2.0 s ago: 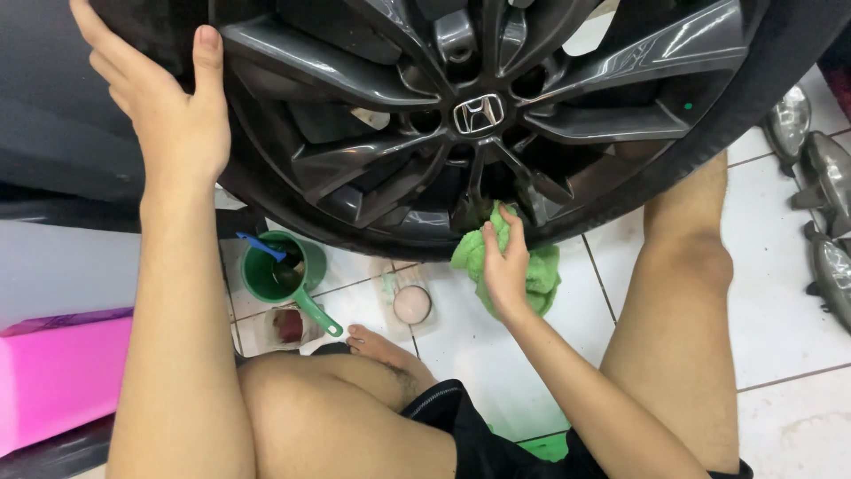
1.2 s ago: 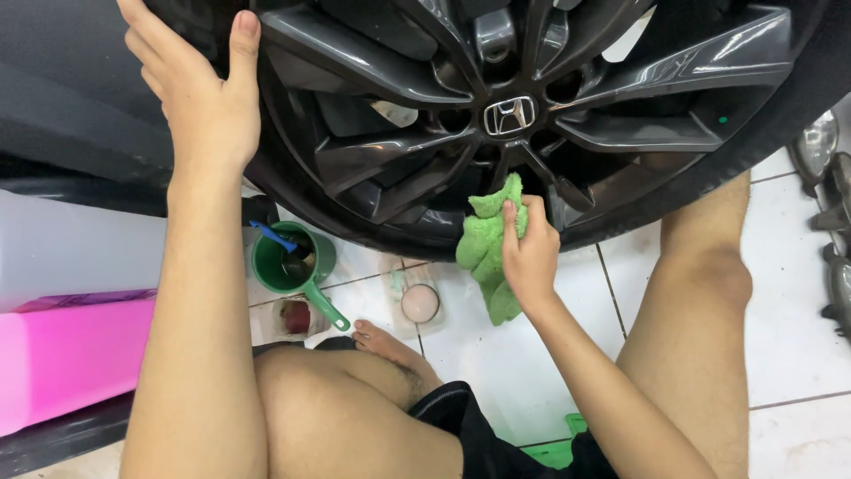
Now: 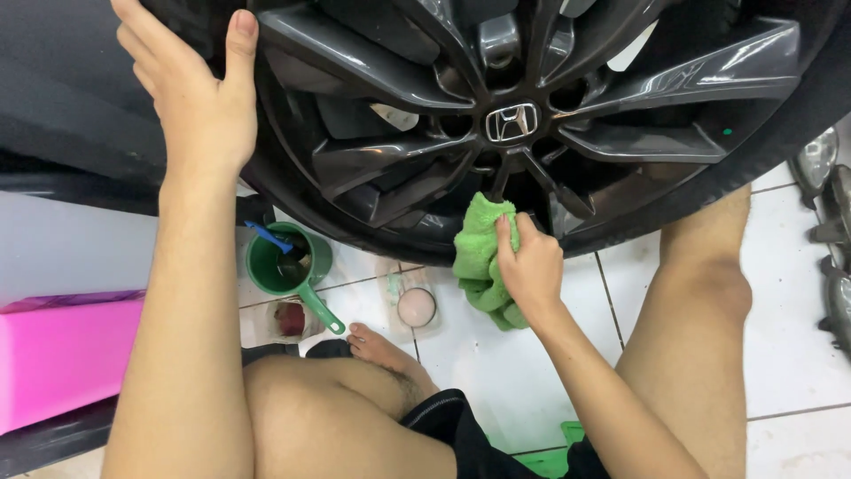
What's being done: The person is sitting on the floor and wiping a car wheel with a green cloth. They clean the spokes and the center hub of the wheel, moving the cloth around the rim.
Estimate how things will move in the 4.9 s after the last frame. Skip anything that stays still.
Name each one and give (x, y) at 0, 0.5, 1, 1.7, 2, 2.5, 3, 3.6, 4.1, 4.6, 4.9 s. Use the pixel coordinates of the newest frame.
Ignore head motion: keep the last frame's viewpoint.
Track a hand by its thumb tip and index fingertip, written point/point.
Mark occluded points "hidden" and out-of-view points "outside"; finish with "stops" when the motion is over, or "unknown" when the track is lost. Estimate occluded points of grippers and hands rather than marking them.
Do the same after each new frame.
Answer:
green microfiber cloth: (487, 258) (479, 248) (476, 241) (488, 254) (480, 236) (476, 248) (473, 250) (492, 271) (477, 265) (467, 257) (453, 253)
right hand: (503, 221)/(516, 245) (478, 214)/(509, 232) (476, 200)/(505, 225) (509, 230)/(521, 216) (504, 219)/(489, 196) (489, 233)/(479, 203) (482, 241)/(471, 205) (513, 257)/(497, 233) (482, 260)/(471, 232) (461, 266)/(444, 230) (446, 246)/(446, 213)

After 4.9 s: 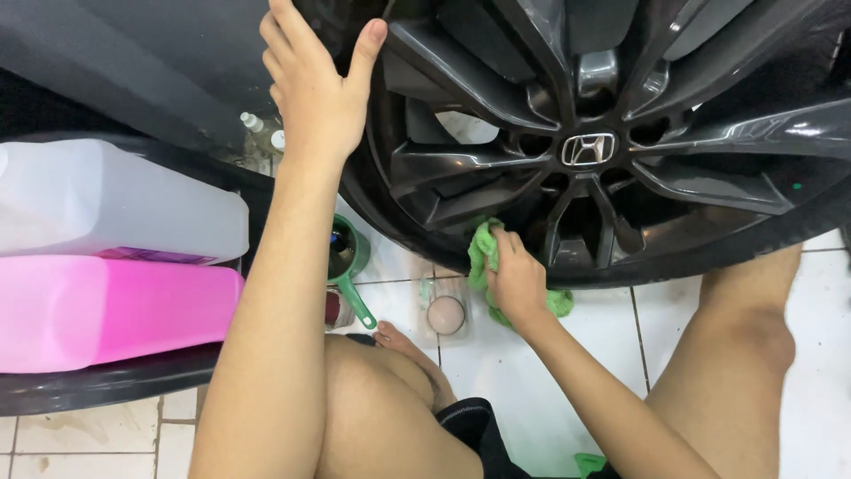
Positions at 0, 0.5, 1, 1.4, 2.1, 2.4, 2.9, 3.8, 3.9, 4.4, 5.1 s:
green microfiber cloth: (495, 269) (494, 281) (482, 280) (477, 275) (457, 275) (468, 258) (488, 266) (512, 265) (511, 264) (516, 263) (494, 262)
right hand: (489, 261)/(494, 230) (467, 260)/(458, 243) (451, 254)/(454, 232) (474, 236)/(467, 219) (442, 233)/(438, 215) (484, 218)/(494, 192) (511, 219)/(508, 186) (538, 212)/(519, 193) (539, 220)/(509, 196) (537, 230)/(511, 192) (504, 237)/(482, 200)

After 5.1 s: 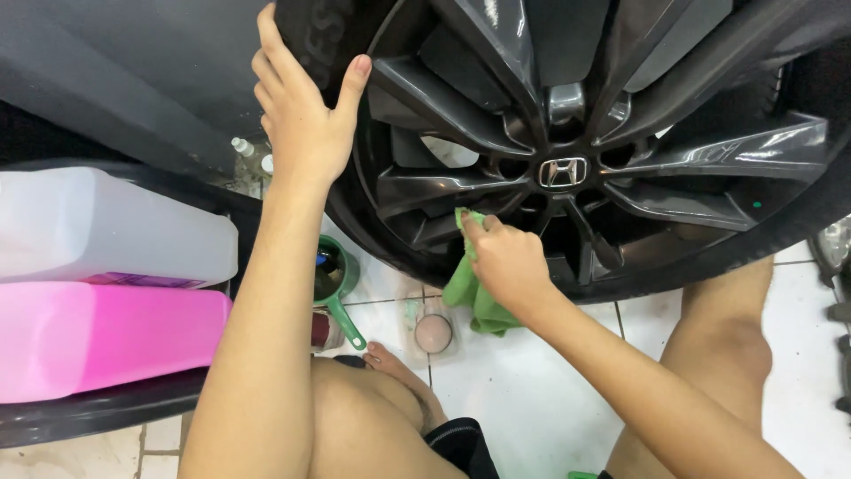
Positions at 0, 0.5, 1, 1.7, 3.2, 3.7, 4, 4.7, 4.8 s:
green microfiber cloth: (479, 277) (494, 274) (497, 281) (509, 263) (539, 245) (556, 258) (570, 251) (623, 235) (612, 240)
right hand: (487, 252)/(465, 217) (492, 213)/(490, 197) (502, 236)/(498, 230) (525, 201)/(515, 191) (562, 174)/(555, 163) (571, 201)/(571, 191) (597, 193)/(595, 174) (675, 165)/(676, 150) (656, 175)/(661, 155)

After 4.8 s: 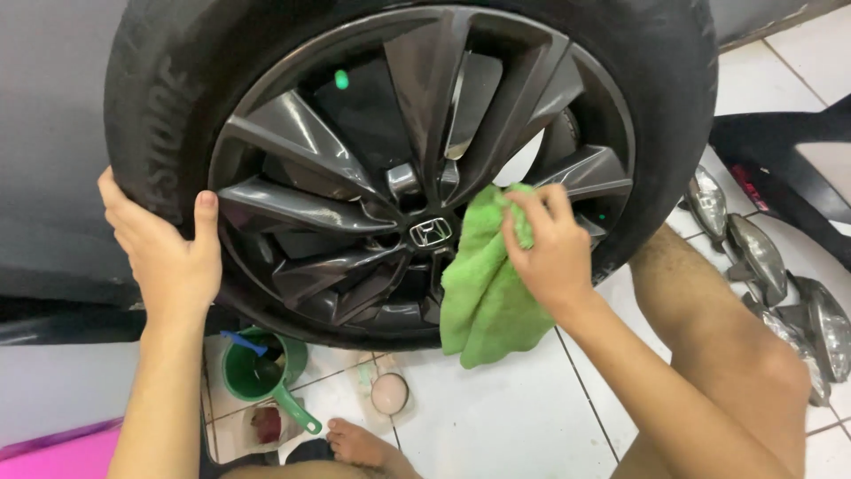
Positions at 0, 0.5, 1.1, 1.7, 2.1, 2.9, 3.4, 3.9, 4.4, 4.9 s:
green microfiber cloth: (492, 279) (526, 270) (539, 264) (552, 260) (547, 262) (552, 264) (527, 278) (542, 274) (555, 283) (534, 287)
left hand: (208, 191)/(111, 168) (200, 200)/(107, 172) (195, 204)/(105, 174) (194, 205)/(102, 174) (193, 205)/(101, 176) (195, 204)/(100, 177) (199, 199)/(105, 173) (193, 202)/(100, 176) stops
right hand: (511, 215)/(508, 198) (549, 201)/(547, 188) (562, 188)/(560, 173) (592, 192)/(600, 186) (581, 195)/(588, 186) (599, 194)/(606, 193) (538, 228)/(534, 215) (579, 214)/(587, 205) (599, 222)/(602, 216) (534, 238)/(544, 229)

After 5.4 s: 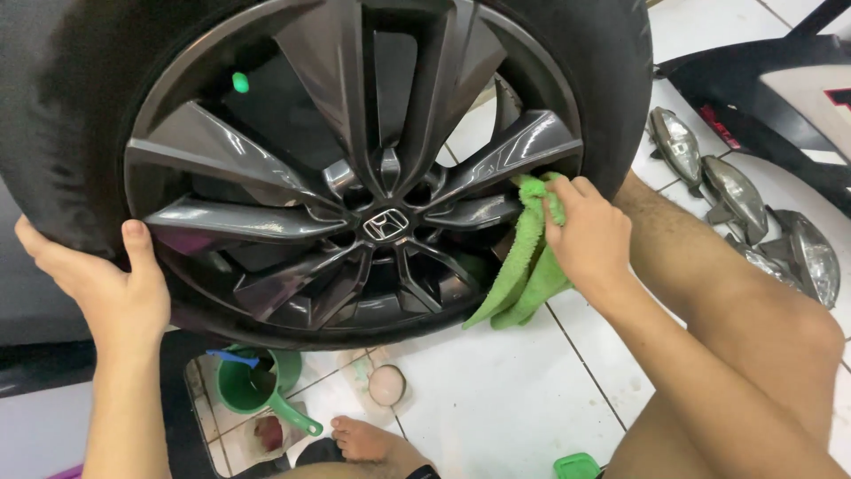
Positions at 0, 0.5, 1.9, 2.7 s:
green microfiber cloth: (529, 255) (475, 264) (437, 258) (422, 247)
left hand: (132, 225)/(25, 222) (136, 217)/(30, 207) stops
right hand: (549, 204)/(550, 194) (456, 225)/(455, 215) (434, 192)/(435, 184) (423, 196)/(393, 167)

